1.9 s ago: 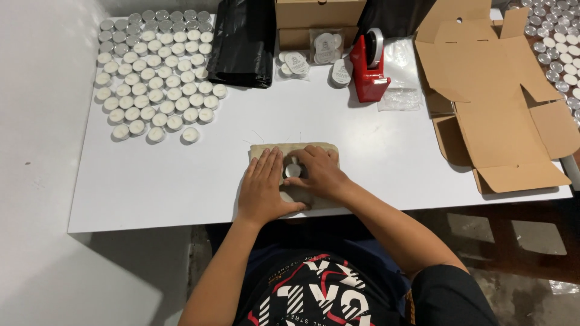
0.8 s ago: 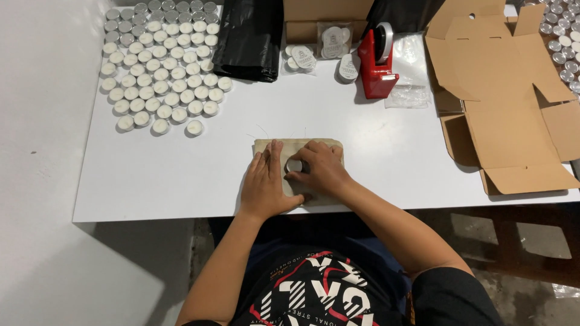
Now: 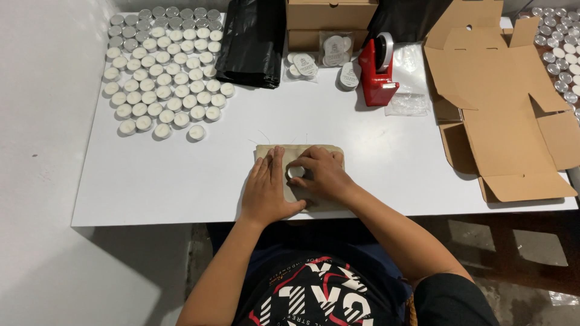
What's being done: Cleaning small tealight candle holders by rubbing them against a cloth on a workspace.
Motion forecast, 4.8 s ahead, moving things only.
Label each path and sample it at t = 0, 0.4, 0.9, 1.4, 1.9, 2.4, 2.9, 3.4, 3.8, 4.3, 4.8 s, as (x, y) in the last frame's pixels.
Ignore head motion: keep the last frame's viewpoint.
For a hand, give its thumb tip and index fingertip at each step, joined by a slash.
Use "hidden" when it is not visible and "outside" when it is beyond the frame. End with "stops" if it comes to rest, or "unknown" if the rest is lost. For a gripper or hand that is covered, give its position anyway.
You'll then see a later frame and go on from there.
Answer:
white tealight in metal cup: (295, 172) (295, 172) (419, 131) (414, 132) stops
white tealight in metal cup: (197, 132) (197, 132) (197, 132) (204, 140) (211, 148) (300, 177) (298, 177) stops
left hand: (302, 206)/(279, 148) (303, 205)/(279, 148) (313, 205)/(281, 150) (223, 142)/(214, 128) (215, 149)/(215, 137) (302, 198)/(285, 160) (299, 202)/(279, 159) (295, 202)/(277, 158) (293, 203)/(277, 157) (295, 202)/(277, 158) (299, 203)/(277, 158)
right hand: (290, 182)/(295, 164) (293, 182)/(294, 164) (414, 133)/(427, 124) (356, 165)/(370, 147) (357, 162)/(370, 148) (327, 177)/(324, 160) (293, 188)/(299, 170) (288, 182)/(299, 169) (296, 186)/(293, 172) stops

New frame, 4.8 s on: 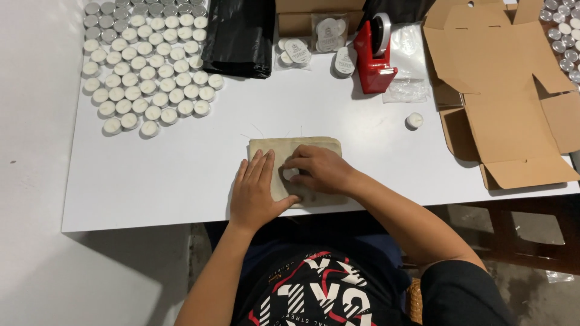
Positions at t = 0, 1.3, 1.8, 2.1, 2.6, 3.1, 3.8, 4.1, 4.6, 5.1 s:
white tealight in metal cup: (291, 173) (287, 172) (285, 175) (304, 154) (314, 146) (296, 182) (297, 176) (298, 163) stops
right hand: (291, 180)/(287, 167) (284, 184)/(282, 158) (283, 186)/(283, 168) (303, 165)/(303, 149) (313, 153)/(313, 140) (295, 195)/(294, 176) (295, 186)/(297, 169) (296, 173)/(294, 154) (301, 163)/(297, 156) (297, 172)/(295, 152)

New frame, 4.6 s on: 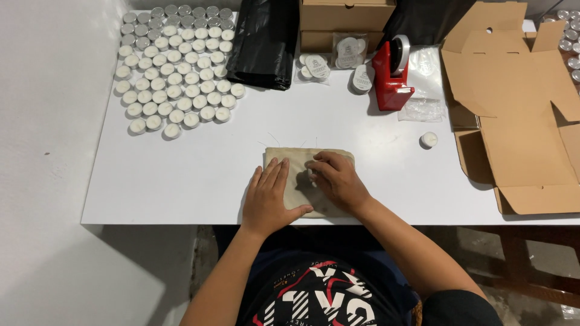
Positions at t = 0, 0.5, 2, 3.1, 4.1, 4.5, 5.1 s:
right hand: (313, 173)/(310, 166) (309, 182)/(308, 162) (309, 178)/(310, 164) (307, 178)/(307, 166) (306, 185)/(302, 169) (304, 186)/(304, 169) (306, 177)/(304, 166)

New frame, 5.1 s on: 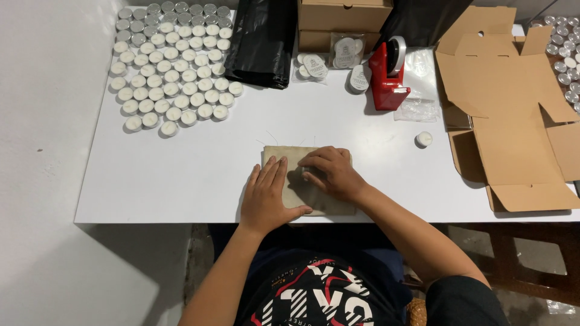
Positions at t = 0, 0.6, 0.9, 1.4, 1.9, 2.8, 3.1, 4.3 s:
white tealight in metal cup: (305, 172) (303, 184) (330, 155) (410, 135) (406, 136) stops
white tealight in metal cup: (219, 112) (219, 112) (219, 112) (219, 112) (219, 112) (303, 176) (309, 183) (309, 162)
left hand: (312, 212)/(285, 160) (307, 210)/(285, 160) (314, 212)/(286, 161) (316, 211)/(287, 163) (267, 164)/(257, 143) (307, 188)/(308, 167) (308, 206)/(294, 168) (303, 223)/(303, 215)
right hand: (304, 176)/(302, 164) (302, 194)/(303, 179) (327, 162)/(326, 148) (404, 143)/(409, 124) (319, 201)/(320, 179) (319, 199)/(321, 177) (320, 185)/(321, 167) (309, 172)/(310, 155)

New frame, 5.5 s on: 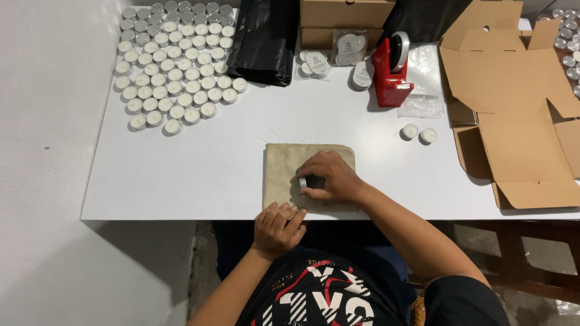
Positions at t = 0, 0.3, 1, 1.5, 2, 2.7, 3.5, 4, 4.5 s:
white tealight in metal cup: (304, 185) (304, 171) (301, 168) (312, 152) (301, 171) (301, 167) stops
left hand: (305, 220)/(304, 211) (304, 219)/(305, 210) (310, 219)/(302, 204) (310, 201)/(283, 162) (309, 205)/(284, 162) stops
right hand: (299, 192)/(299, 176) (303, 170)/(301, 163) (300, 178)/(300, 158) (311, 160)/(314, 144) (301, 180)/(302, 166) (300, 171)/(298, 158) (299, 176)/(300, 159) stops

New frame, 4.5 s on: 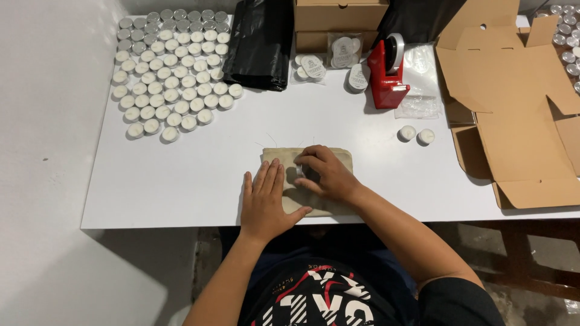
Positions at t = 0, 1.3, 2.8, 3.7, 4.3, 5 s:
white tealight in metal cup: (300, 169) (302, 182) (387, 150) (428, 153) stops
white tealight in metal cup: (204, 117) (204, 117) (204, 117) (236, 140) (259, 156) (313, 182)
left hand: (311, 211)/(282, 167) (311, 211)/(282, 167) (311, 210)/(281, 169) (221, 136)/(210, 120) (267, 166)/(261, 148) (313, 210)/(301, 158)
right hand: (297, 181)/(299, 163) (298, 190)/(301, 176) (377, 159)/(385, 140) (375, 172)/(386, 154) (372, 172)/(380, 156) (312, 191)/(306, 174)

